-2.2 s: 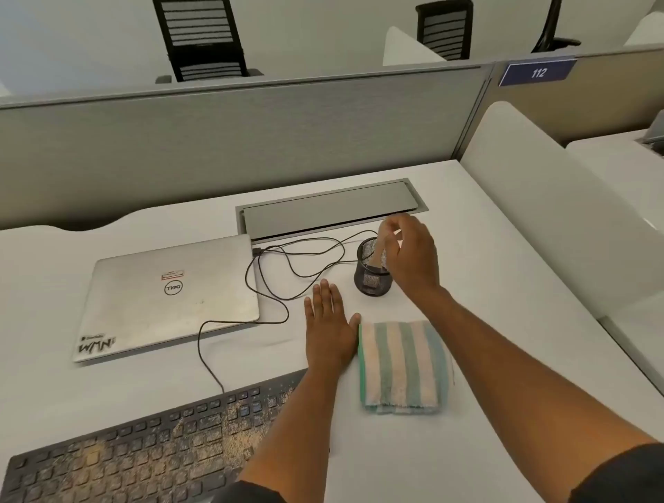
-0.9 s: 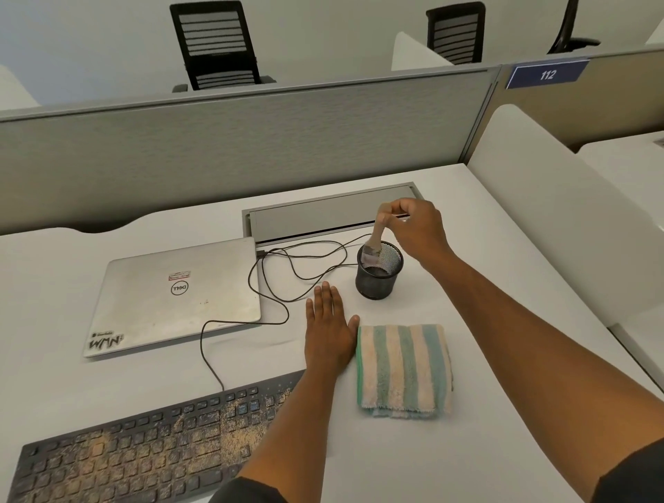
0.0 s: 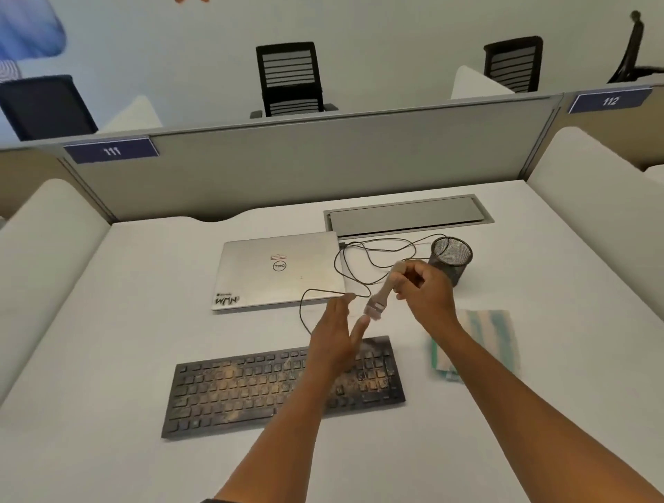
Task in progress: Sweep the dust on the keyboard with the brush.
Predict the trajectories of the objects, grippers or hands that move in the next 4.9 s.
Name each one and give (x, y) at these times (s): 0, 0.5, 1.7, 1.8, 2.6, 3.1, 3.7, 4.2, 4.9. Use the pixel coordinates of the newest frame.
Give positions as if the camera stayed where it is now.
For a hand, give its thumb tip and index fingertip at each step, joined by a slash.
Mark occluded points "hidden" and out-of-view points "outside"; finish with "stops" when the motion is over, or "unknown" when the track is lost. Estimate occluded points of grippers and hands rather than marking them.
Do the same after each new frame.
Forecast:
small wooden-handled brush: (384, 292) (280, 349) (192, 383) (179, 385) (151, 378) (153, 385) (153, 387) (148, 401) (145, 409)
left hand: (367, 314)/(354, 295) (274, 375)/(266, 357) (182, 443)/(151, 375) (183, 440)/(158, 371) (180, 436)/(166, 371) (177, 436)/(166, 372) (174, 438)/(166, 372) (167, 439)/(165, 372) (168, 439)/(165, 372)
right hand: (395, 274)/(395, 271) (298, 335)/(295, 334) (193, 381)/(182, 387) (183, 383)/(173, 387) (149, 373)/(150, 378) (148, 381)/(153, 385) (155, 388)/(150, 390) (147, 398)/(143, 398) (147, 413)/(140, 415)

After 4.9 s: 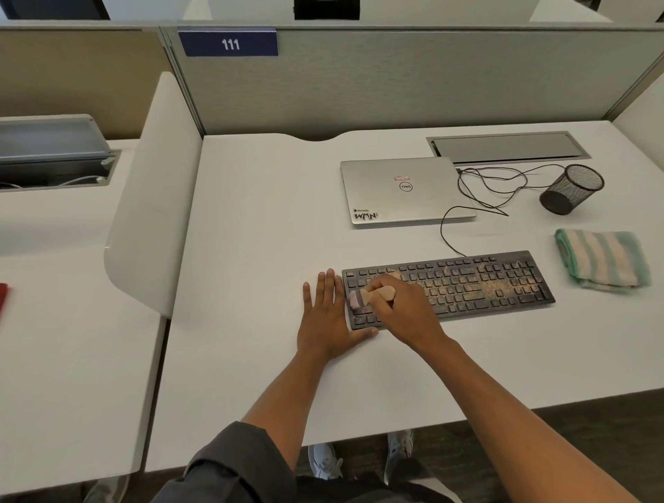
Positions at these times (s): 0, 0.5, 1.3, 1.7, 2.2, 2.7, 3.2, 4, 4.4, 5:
small wooden-handled brush: (371, 296) (375, 311) (382, 315) (392, 312) (387, 321) (397, 309) (378, 299) (385, 282) (382, 274) (374, 262)
right hand: (374, 299)/(368, 301) (379, 309)/(371, 313) (390, 315)/(383, 312) (396, 312)/(391, 309) (396, 319)/(391, 317) (403, 311)/(400, 308) (380, 298)/(380, 296) (388, 274)/(385, 277) (378, 273)/(379, 274) (376, 251)/(373, 259)

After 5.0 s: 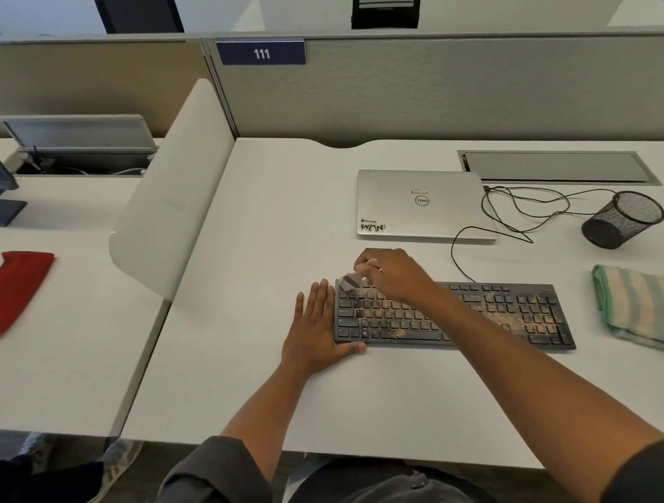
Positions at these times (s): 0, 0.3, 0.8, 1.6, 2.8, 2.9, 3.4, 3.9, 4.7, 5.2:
small wooden-handled brush: (359, 275) (360, 272) (368, 275) (360, 279) (364, 293) (357, 292) (365, 299) (365, 300) (374, 309) (376, 308)
right hand: (363, 264)/(359, 272) (355, 268)/(357, 273) (364, 266)/(363, 272) (363, 279)/(360, 281) (365, 288)/(357, 291) (363, 289)/(354, 292) (368, 297)/(366, 299) (370, 296)/(364, 300) (372, 306)/(370, 309) (378, 300)/(373, 305)

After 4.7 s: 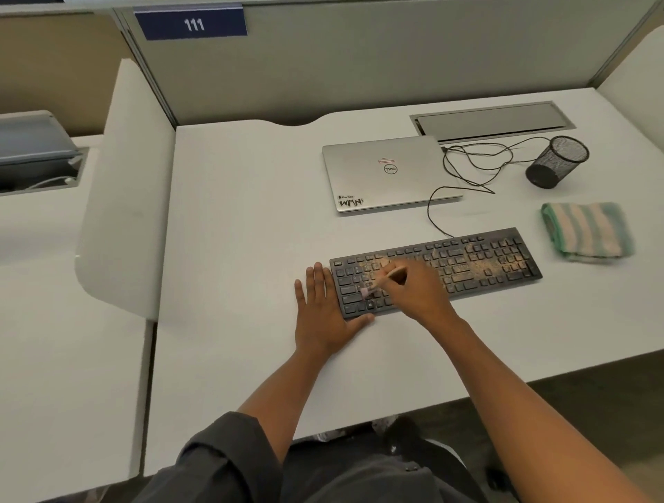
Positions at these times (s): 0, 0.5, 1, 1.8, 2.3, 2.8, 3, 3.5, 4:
small wooden-handled brush: (382, 280) (385, 278) (377, 284) (388, 285) (380, 293) (395, 288) (391, 291) (390, 293) (393, 287)
right hand: (380, 278)/(378, 281) (385, 271)/(380, 277) (379, 277)/(377, 283) (392, 279)/(388, 281) (385, 284)/(382, 288) (398, 276)/(402, 291) (396, 279)/(394, 289) (396, 286)/(392, 289) (399, 281)/(395, 285)

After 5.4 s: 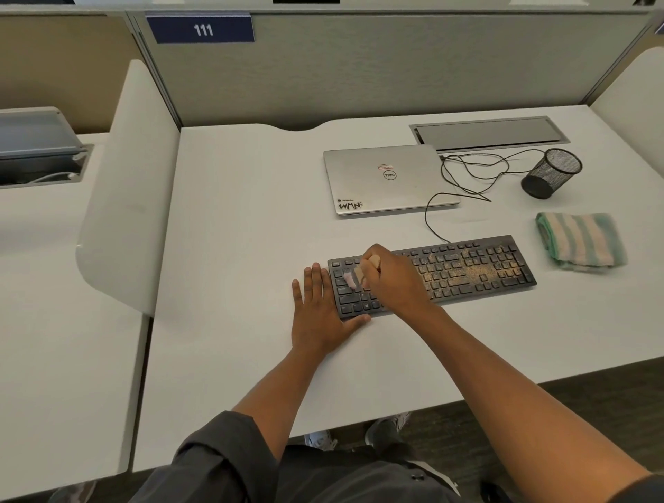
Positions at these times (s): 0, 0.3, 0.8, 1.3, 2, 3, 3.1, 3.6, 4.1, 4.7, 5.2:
small wooden-handled brush: (361, 271) (363, 267) (365, 279) (359, 253) (366, 262) (362, 245) (364, 250) (379, 240) (373, 233) (393, 240) (394, 241)
right hand: (366, 260)/(364, 269) (368, 256)/(367, 267) (366, 250)/(369, 267) (364, 241)/(360, 254) (372, 252)/(367, 263) (372, 234)/(363, 239) (374, 237)/(365, 243) (387, 222)/(383, 235) (384, 220)/(379, 227) (395, 219)/(396, 226) (400, 226)/(396, 237)

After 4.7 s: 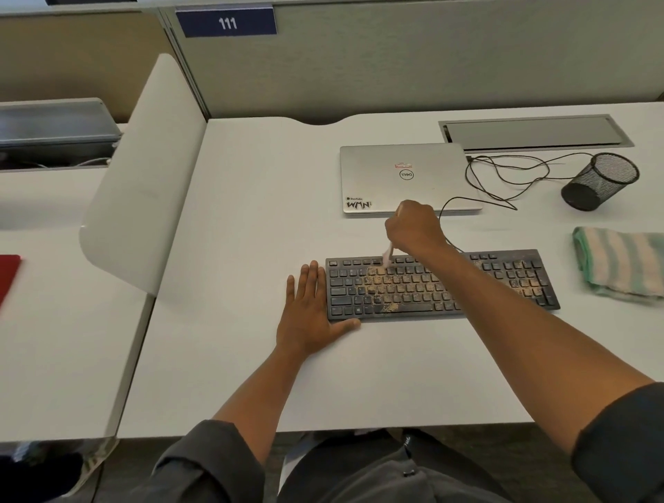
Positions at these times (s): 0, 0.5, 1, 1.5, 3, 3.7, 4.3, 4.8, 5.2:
small wooden-handled brush: (391, 245) (391, 246) (387, 255) (376, 252) (386, 253) (407, 257) (394, 251) (374, 256) (371, 267)
right hand: (395, 222)/(396, 230) (398, 231)/(394, 242) (389, 245)/(387, 254) (384, 246)/(375, 251) (391, 230)/(393, 242) (406, 243)/(403, 253) (401, 236)/(398, 243) (380, 246)/(375, 253) (376, 248)/(372, 259)

